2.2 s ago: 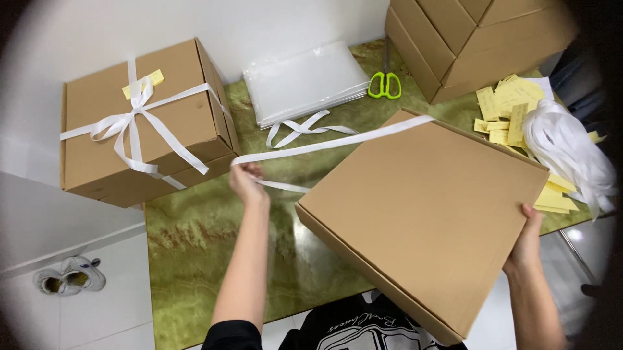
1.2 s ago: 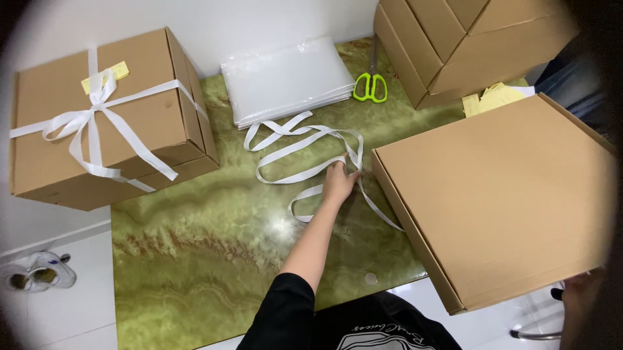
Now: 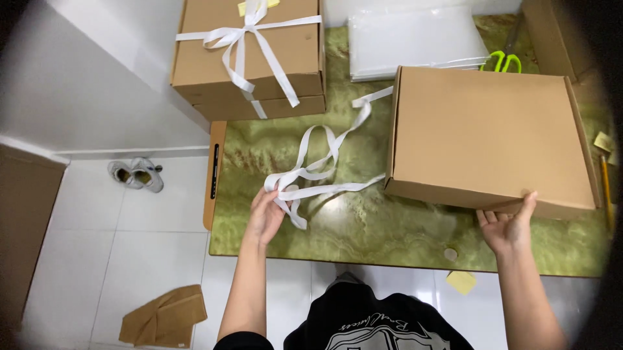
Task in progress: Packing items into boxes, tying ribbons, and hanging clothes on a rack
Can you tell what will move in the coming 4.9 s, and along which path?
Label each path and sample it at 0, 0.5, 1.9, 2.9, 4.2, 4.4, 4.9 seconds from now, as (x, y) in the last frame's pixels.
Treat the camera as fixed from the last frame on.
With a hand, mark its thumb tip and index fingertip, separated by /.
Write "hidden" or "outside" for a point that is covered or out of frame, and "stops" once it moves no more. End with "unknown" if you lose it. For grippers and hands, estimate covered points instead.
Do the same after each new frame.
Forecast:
brown cardboard mailer box: (490, 139) (465, 137) (456, 140) stops
long white ribbon: (311, 175) (288, 325) outside outside outside outside outside
left hand: (279, 191)/(278, 188) outside outside outside outside outside/(351, 347) outside
right hand: (538, 193)/(507, 193) (495, 203)/(479, 216) outside outside outside outside outside

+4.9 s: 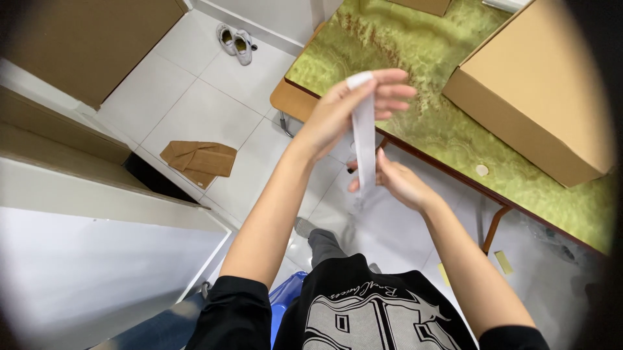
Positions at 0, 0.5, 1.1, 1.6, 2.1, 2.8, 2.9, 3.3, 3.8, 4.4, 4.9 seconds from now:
long white ribbon: (364, 131) (364, 150) (402, 106) (378, 175) (363, 141) (469, 162) (502, 176) outside outside outside outside
left hand: (376, 79)/(406, 75) (317, 110)/(332, 102) (367, 142)/(411, 166) (402, 144)/(435, 142) (354, 69)/(382, 56) (499, 90)/(523, 87) (574, 126)/(603, 130) outside outside outside outside
right hand: (382, 148)/(350, 167) (399, 170)/(379, 174) (416, 56)/(405, 23) (388, 152)/(365, 153) (391, 185)/(362, 189) (464, 216)/(468, 206) (488, 224)/(499, 214) outside/(606, 157) outside/(618, 236) outside outside

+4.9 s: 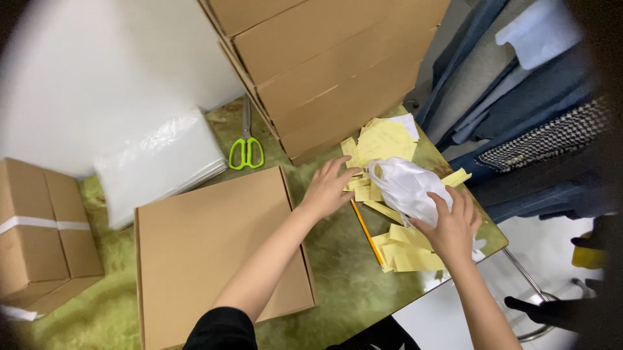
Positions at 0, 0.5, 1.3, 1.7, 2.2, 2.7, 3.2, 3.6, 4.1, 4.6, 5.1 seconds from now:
brown cardboard mailer box: (219, 253) (233, 254) (191, 334) outside outside outside (85, 343) (98, 309) (98, 326) stops
left hand: (351, 197)/(359, 172) (195, 293)/(174, 281) outside outside outside outside outside outside outside outside outside
right hand: (413, 223)/(430, 195) (293, 248)/(309, 226) (248, 327)/(247, 299) (201, 334)/(200, 312) outside/(195, 348) (180, 343)/(196, 322) (191, 348)/(185, 332) (191, 339)/(192, 316) outside/(186, 333) (180, 305)/(177, 299) (92, 341)/(84, 317)

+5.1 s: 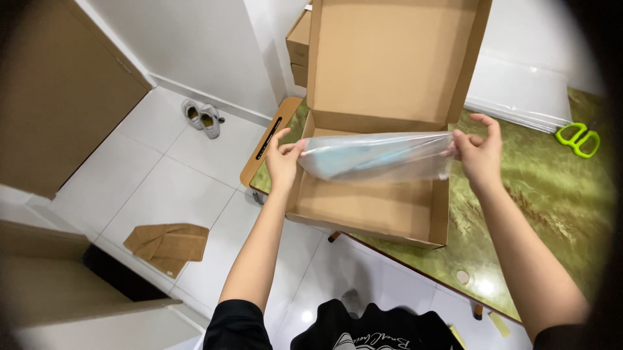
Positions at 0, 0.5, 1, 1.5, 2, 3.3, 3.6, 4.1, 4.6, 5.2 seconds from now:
clear plastic zip bag: (378, 156) (388, 234) (380, 256) (377, 266) (397, 263) (409, 262) (409, 272) (420, 275) (399, 250) (397, 243)
light blue polo shirt: (360, 157) (359, 175) (359, 175) (359, 175) (359, 175) (359, 175) (359, 175) (359, 175) (359, 175) (367, 180)
left hand: (304, 143)/(289, 129) (311, 215)/(283, 193) (372, 310)/(352, 280) (464, 337)/(468, 338) (342, 339)/(341, 347) (357, 344)/(383, 331) (383, 339)/(393, 325) (367, 327)/(386, 296) (322, 236)/(332, 224) (299, 165)/(306, 157)
right hand: (454, 132)/(471, 115) (477, 233)/(477, 215) (477, 329)/(461, 337) (471, 332)/outside (518, 306)/(528, 325) (535, 302)/(548, 322) (523, 319)/(509, 332) (422, 332)/(423, 338) (371, 212)/(371, 198) (354, 171)/(366, 194)

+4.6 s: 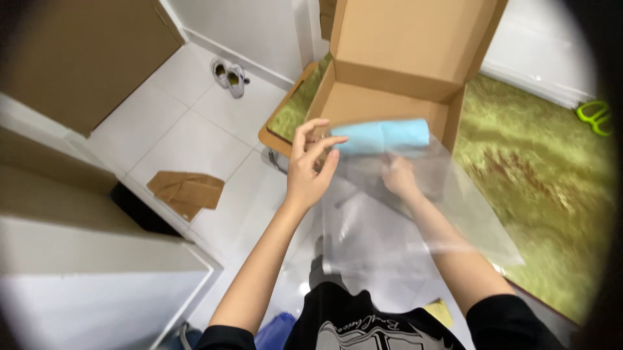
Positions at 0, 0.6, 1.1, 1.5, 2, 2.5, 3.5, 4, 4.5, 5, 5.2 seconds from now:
clear plastic zip bag: (404, 199) (407, 212) (419, 174) (429, 148) (367, 119) (355, 111) (356, 106) stops
light blue polo shirt: (380, 136) (382, 137) (378, 74) (380, 57) (405, 108) (495, 159) (471, 158) outside outside outside outside
left hand: (335, 150)/(345, 139) (321, 108)/(328, 100) (321, 73)/(312, 93) (314, 64)/(329, 67) (248, 43)/(263, 43) (248, 71)/(260, 71) (471, 179)/(461, 151) (611, 344)/(587, 347) outside outside outside
right hand: (383, 165)/(385, 153) (372, 127)/(380, 154) (383, 58)/(382, 80) (385, 45)/(384, 60) (388, 108)/(391, 109) (494, 165)/(503, 150) (440, 200)/(463, 185) outside outside outside outside

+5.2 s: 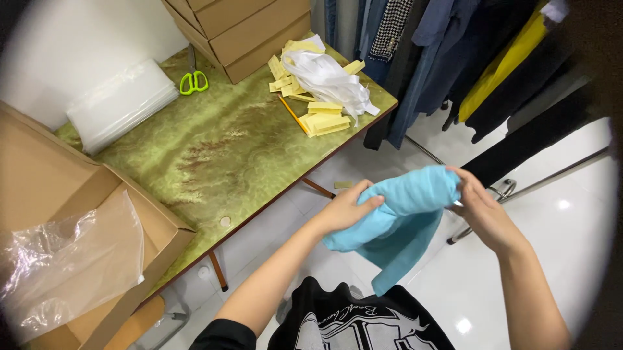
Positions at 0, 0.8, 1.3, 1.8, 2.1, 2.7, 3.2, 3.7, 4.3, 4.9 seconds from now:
light blue polo shirt: (399, 216) (398, 217) (399, 215) (389, 233) (406, 230) (429, 191) (470, 139) (525, 97) outside outside
left hand: (382, 197)/(377, 198) (376, 222)/(379, 172) (375, 189)/(374, 207) (378, 200)/(384, 206) (396, 230)/(397, 188) (447, 180)/(445, 166) (442, 73)/(448, 77) outside/(502, 1) outside outside
right hand: (467, 181)/(441, 171) (415, 189)/(402, 186) (464, 212)/(448, 162) (427, 206)/(426, 194) (415, 186)/(408, 184) (445, 189)/(446, 167) (544, 132)/(542, 132) outside outside outside

